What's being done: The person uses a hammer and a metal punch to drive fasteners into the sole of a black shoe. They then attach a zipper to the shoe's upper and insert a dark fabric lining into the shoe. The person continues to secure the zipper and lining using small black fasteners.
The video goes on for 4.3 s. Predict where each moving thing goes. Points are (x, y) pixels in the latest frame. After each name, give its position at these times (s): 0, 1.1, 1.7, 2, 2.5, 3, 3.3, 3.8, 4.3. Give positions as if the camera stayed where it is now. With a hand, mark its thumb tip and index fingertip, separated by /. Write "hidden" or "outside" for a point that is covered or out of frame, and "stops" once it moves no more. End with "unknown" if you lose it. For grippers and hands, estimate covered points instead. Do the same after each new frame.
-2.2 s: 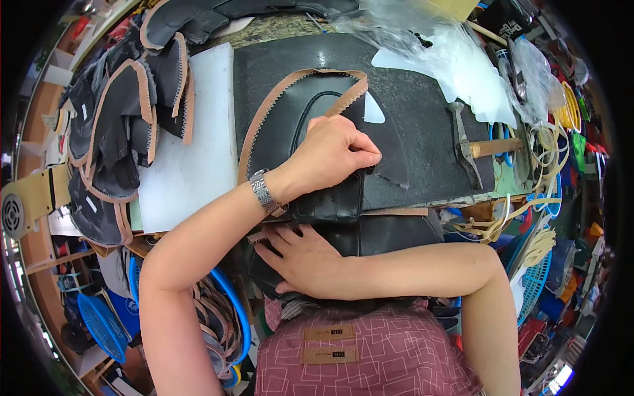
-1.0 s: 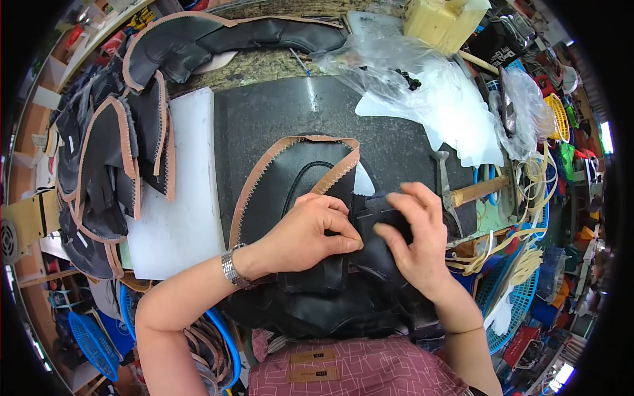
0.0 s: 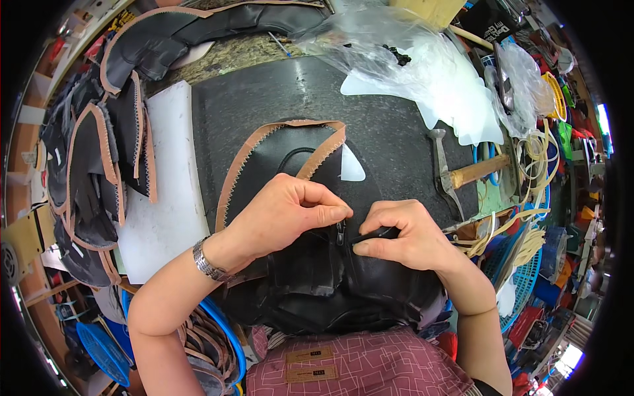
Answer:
black shoe vamp with tan trim: (282, 168) (277, 174) (279, 172) (275, 170) (303, 195) (111, 49) (115, 66) stops
black leather shoe side panel: (388, 275) (381, 250) (382, 244) (382, 243) (393, 264) outside (233, 28) stops
black shoe vamp with tan trim: (91, 163) (91, 163) (91, 163) (91, 163) (91, 163) (91, 163) (92, 167) (138, 153) (254, 174)
left hand: (343, 213)/(346, 215) (340, 212)/(335, 216) (341, 214)/(334, 217) (342, 213)/(331, 210) (256, 176)/(235, 132) (53, 90)/(58, 87) (109, 169)/(98, 139) (113, 174)/(113, 156) (367, 196)/(380, 169)
right hand: (360, 250)/(362, 236) (355, 250)/(347, 242) (349, 239)/(354, 240) (348, 284)/(352, 283) (413, 280)/(423, 258) outside (120, 131)/(129, 132) (231, 136)/(241, 132) (335, 212)/(338, 181)

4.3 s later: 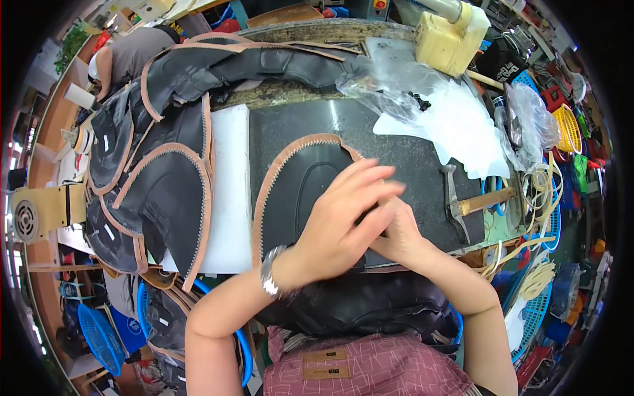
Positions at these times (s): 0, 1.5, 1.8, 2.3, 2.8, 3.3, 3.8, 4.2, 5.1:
clear plastic bag: (394, 87) (394, 87) (394, 92) (387, 104) (398, 153) (404, 110) (524, 92) (518, 228) hidden
pile of black zipper sliders: (420, 102) hidden (413, 99) (414, 112) (406, 121) (398, 130) (389, 139) stops
left hand: (388, 210)/(398, 191) (355, 225)/(354, 220) (356, 227)/(355, 222) (355, 232)/(356, 227) (356, 230)/(357, 224) (355, 228)/(354, 223) stops
right hand: (360, 230)/(366, 204) (414, 117)/(412, 107) (415, 107)/(417, 96) (415, 138)/(414, 130) (401, 105)/(406, 103) (449, 49)/(451, 57) (537, 94)/(529, 87) (509, 236)/(504, 233) (378, 213)/(376, 196)

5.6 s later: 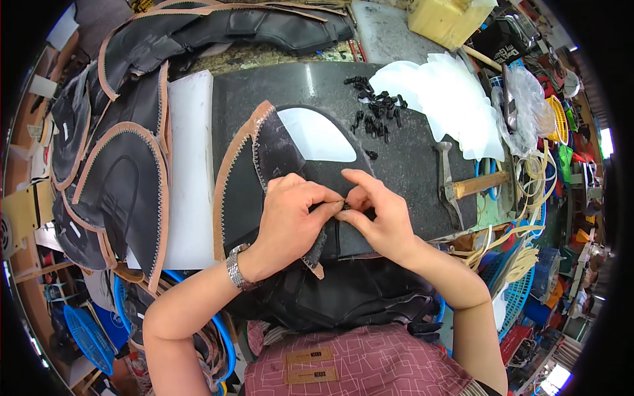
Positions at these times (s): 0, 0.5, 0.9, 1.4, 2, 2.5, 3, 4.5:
black leather shoe side panel: (362, 285) (362, 285) (361, 281) (376, 299) (378, 231) (396, 252) (390, 257) (384, 251)
small black zipper slider: (345, 204) hidden hidden hidden hidden (343, 219) (337, 219) hidden
left hand: (336, 206)/(336, 204) (344, 208)/(343, 204) (335, 222)/(335, 214) (337, 218)/(339, 212) (342, 234)/(342, 229) (336, 212)/(338, 211) (331, 211)/(334, 214) (333, 215)/(330, 213)
right hand: (341, 216)/(344, 173) (349, 251)/(361, 225) (340, 309)/(330, 265) (361, 324)/(368, 295) (368, 225)/(370, 199) (365, 235)/(369, 223) (360, 238)/(361, 226) (359, 228)/(366, 219)

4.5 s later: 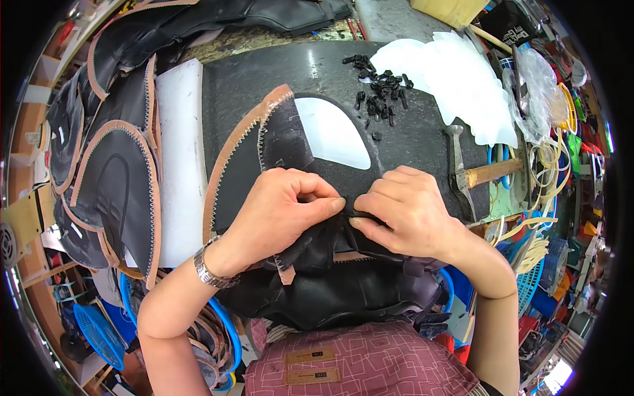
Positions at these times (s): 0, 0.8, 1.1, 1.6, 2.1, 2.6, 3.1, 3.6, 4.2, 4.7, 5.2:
black shoe vamp with tan trim: (266, 158) (267, 161) (265, 161) (300, 175) (157, 16) (154, 32) stops
black leather shoe side panel: (391, 243) (397, 212) (399, 221) (394, 216) outside stops
black shoe vamp with tan trim: (117, 186) (117, 186) (117, 186) (117, 186) (117, 186) (106, 171) (263, 180) (259, 173) (256, 181) (251, 177) (250, 178)
left hand: (334, 206)/(332, 204) (337, 207)/(329, 201) (336, 188)/(334, 185) (250, 182)/(226, 139) (82, 80)/(77, 57) (78, 151)/(86, 120) (343, 206)/(331, 204) (298, 197)/(294, 205) (318, 243)/(355, 220) (308, 242)/(320, 204) (325, 235)/(326, 203)
right hand: (364, 220)/(371, 210) (359, 230)/(354, 220) (365, 280)/(361, 269) (405, 247)/(428, 198) outside (181, 158)/(179, 134) (348, 223)/(340, 189) (349, 211)/(349, 172) (322, 231)/(327, 209) (330, 236)/(338, 230) (376, 145)/(382, 128)

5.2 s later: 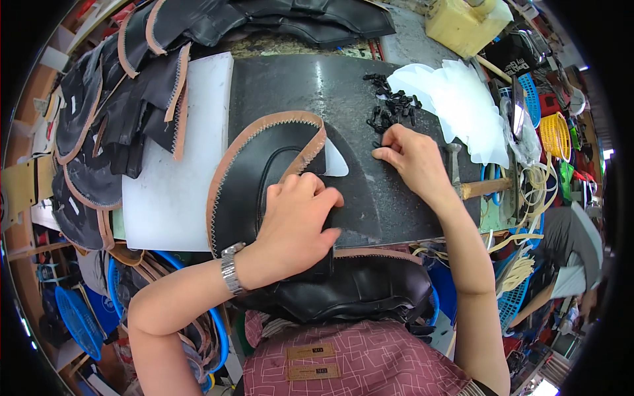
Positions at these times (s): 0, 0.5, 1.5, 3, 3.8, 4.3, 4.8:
black leather shoe side panel: (357, 282) (357, 282) (357, 282) (357, 282) (361, 283) (379, 239) (377, 244)
small black zipper slider: (378, 146) (326, 222) (343, 208) hidden hidden hidden (328, 220)
left hand: (332, 232)/(336, 202) (324, 244)/(330, 185) (328, 230)/(329, 220) (332, 223)/(330, 217) (334, 211)/(331, 207) (327, 209)/(326, 212) (325, 209)/(322, 212)
right hand: (382, 155)/(389, 140) (330, 224)/(337, 224) (344, 216)/(346, 191) (381, 219)/(381, 201) (331, 323)/(326, 283) (387, 252)/(400, 234) (388, 259)/(398, 237)

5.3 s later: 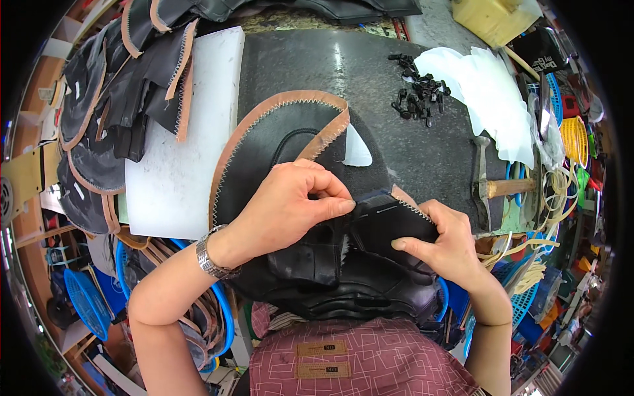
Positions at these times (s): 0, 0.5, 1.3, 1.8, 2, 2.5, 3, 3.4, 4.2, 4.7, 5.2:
black shoe vamp with tan trim: (277, 148) (277, 149) (295, 173) (298, 161) (292, 154) outside stops
black leather shoe side panel: (388, 230) (408, 222) (397, 209) (395, 233) (400, 229) outside outside stops
black shoe vamp with tan trim: (155, 74) (155, 74) (155, 74) (155, 74) (155, 74) (155, 74) (205, 104) (314, 125) (313, 119) (305, 125) (305, 127)
left hand: (346, 207)/(341, 203) (342, 201)/(333, 201) (316, 155)/(309, 125) (249, 158)/(235, 112) (225, 149)/(207, 90) (135, 61)/(131, 35) (240, 163)/(245, 128) (373, 172)/(361, 170) (352, 193)/(399, 177) (362, 204)/(357, 195) (369, 198)/(365, 189)
right hand: (397, 247)/(414, 221) (351, 245)/(348, 238) (405, 228)/(431, 186) (402, 220)/(426, 184) (414, 227)/(430, 188) outside (304, 116)/(308, 102) (364, 234)/(369, 208) (361, 188)/(367, 175) (426, 126)/(434, 118) (403, 192)/(403, 177)

